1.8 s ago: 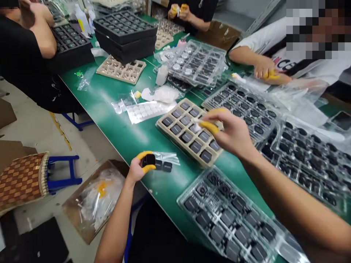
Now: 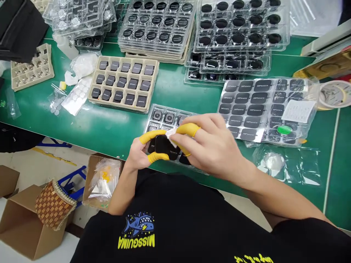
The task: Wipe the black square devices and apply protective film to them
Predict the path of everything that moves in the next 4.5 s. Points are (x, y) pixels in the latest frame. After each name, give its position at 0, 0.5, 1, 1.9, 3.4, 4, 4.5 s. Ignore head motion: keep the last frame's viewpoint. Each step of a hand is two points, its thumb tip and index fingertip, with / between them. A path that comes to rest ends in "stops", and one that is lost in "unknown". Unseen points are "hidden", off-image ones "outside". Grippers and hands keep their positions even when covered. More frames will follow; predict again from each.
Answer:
black square device: (162, 145) (167, 140) (178, 149) (178, 146) (178, 146) (179, 153) (178, 145)
small white wipe: (172, 136) (173, 142) (205, 146) (196, 148) (203, 149) (175, 144) (178, 154)
clear strip with black protective films: (174, 153) (181, 156) (189, 160) (188, 141) (185, 151) (187, 160) (186, 141)
left hand: (169, 164)/(165, 134) (177, 159)/(176, 131) (179, 155)/(182, 141) (167, 144)/(180, 139) (182, 160)/(179, 136) (184, 165)/(182, 140) (182, 160)/(180, 136)
right hand: (180, 136)/(171, 139) (185, 141)/(174, 148) (203, 150)/(199, 148) (200, 147)/(198, 149) (205, 146)/(195, 145) (189, 141)/(179, 144) (192, 150)/(186, 153)

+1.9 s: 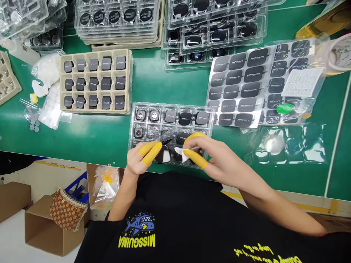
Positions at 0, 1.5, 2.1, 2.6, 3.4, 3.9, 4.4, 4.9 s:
black square device: (162, 153) (162, 153) (164, 160) (161, 154) (161, 160) (154, 155) stops
small white wipe: (182, 153) (187, 155) (157, 153) (158, 169) (160, 154) (180, 152) (151, 160) (255, 137)
clear strip with black protective films: (172, 146) (170, 157) (172, 168) (169, 148) (171, 167) (164, 160) stops
left hand: (151, 151)/(162, 146) (169, 166)/(161, 142) (171, 173)/(164, 147) (168, 169)/(160, 144) (168, 176)/(159, 143) (162, 173)/(152, 143) (167, 173)/(159, 145) (161, 174)/(150, 144)
right hand: (185, 152)/(183, 154) (189, 152)/(179, 151) (172, 146)/(162, 151) (173, 162)/(167, 167) (172, 147)/(167, 153) (189, 146)/(184, 151) (162, 151)/(159, 160) (243, 141)/(263, 139)

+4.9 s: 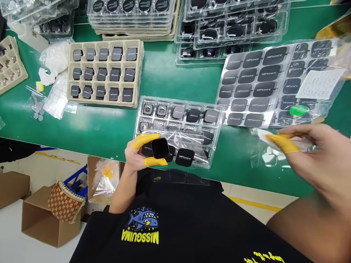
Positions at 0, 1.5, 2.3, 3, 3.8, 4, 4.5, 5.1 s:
black square device: (160, 148) (158, 178) (167, 219) (175, 212) (174, 210) (172, 207) (171, 198) (171, 198)
small white wipe: (266, 137) (282, 145) stops
clear strip with black protective films: (172, 152) (194, 175) (192, 204) (198, 192) (190, 192) (190, 187) (187, 181) (185, 182)
left hand: (168, 167)/(159, 136) (162, 197)/(156, 164) (165, 254)/(170, 205) (177, 240)/(180, 200) (177, 234)/(182, 198) (175, 230)/(181, 196) (177, 220)/(178, 188) (176, 221)/(175, 186)
right hand: (253, 140)/(275, 139) (221, 177)/(243, 146) (231, 209)/(224, 188) (238, 207)/(234, 171) (208, 192)/(206, 182) (210, 186)/(206, 179) (204, 172)/(202, 166) (197, 181)/(199, 174)

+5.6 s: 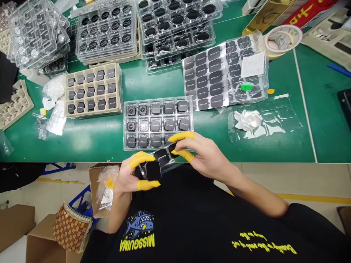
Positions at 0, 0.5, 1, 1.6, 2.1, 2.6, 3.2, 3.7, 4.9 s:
black square device: (153, 171) (154, 169) (155, 169) (152, 153) stops
clear strip with black protective films: (162, 156) (162, 156) (162, 157) (159, 141) (143, 153) (141, 154) stops
left hand: (162, 187)/(156, 160) (163, 183)/(156, 159) (164, 182)/(157, 160) (159, 166)/(151, 144) (159, 170)/(150, 144) (157, 174)/(147, 144) (158, 174)/(148, 144) (159, 174)/(149, 145) (160, 172)/(149, 145)
right hand: (178, 148)/(175, 152) (171, 153)/(169, 143) (176, 147)/(174, 151) (184, 150)/(184, 152) (149, 151)/(153, 155) (147, 151)/(150, 155) (146, 150)/(151, 153) (145, 151)/(151, 154) (144, 160)/(151, 150)

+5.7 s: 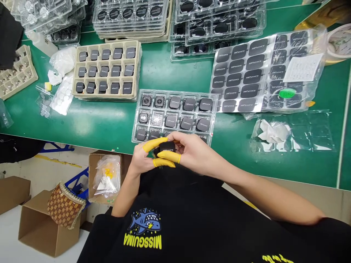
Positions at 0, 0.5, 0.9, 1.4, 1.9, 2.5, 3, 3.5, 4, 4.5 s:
black square device: (166, 148) (165, 148) (161, 147) (156, 138) (151, 133) (155, 114) stops
black square device: (160, 101) (160, 101) (160, 101) (160, 101) (160, 101) (160, 101) (159, 101) (155, 112) (148, 134) (135, 151)
clear strip with black protective films: (154, 153) (183, 163) (181, 163) (176, 159) (172, 154) (128, 142) (124, 138) (124, 138) (132, 134) (134, 139)
left hand: (173, 168)/(165, 140) (173, 164)/(165, 137) (171, 162)/(162, 137) (168, 157)/(160, 134) (163, 151)/(157, 132) (123, 152)/(123, 150) (120, 148)/(119, 147) (119, 148)/(120, 146) (126, 149)/(130, 140) (131, 156)/(131, 149)
right hand: (157, 156)/(166, 150) (163, 139)/(171, 149) (160, 144)/(162, 148) (155, 142)/(161, 144) (154, 135)/(157, 139) (158, 116)/(158, 115) (158, 105)/(159, 100) (156, 113)/(154, 114) (143, 136)/(142, 130) (135, 145)/(142, 140)

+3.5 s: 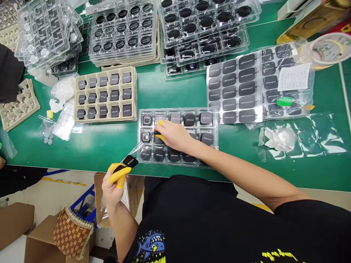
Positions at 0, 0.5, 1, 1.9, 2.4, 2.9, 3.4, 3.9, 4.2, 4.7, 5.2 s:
black square device: (159, 139) (159, 139) (159, 139) (161, 138) (161, 139) (160, 141) (161, 142) (167, 143) (167, 141) (161, 138) (161, 138)
black square device: (158, 131) (156, 164) (144, 180) (125, 179) (126, 178) (126, 175) stops
clear strip with black protective films: (130, 161) (138, 159) (140, 164) (127, 165) (128, 164) (129, 163) stops
left hand: (126, 173)/(126, 171) (133, 176)/(137, 168) (140, 182)/(139, 175) (127, 179)/(125, 175) (127, 178)/(126, 173) (128, 177)/(127, 172) (129, 174)/(128, 170) stops
right hand: (158, 132)/(156, 132) (150, 165)/(149, 157) (144, 176)/(150, 166) (162, 136)/(162, 132) (163, 141)/(161, 139) (166, 144)/(161, 142) (166, 145)/(162, 144) (168, 145)/(162, 149) (164, 143)/(162, 142) (162, 140)/(160, 134) (164, 137)/(161, 133)

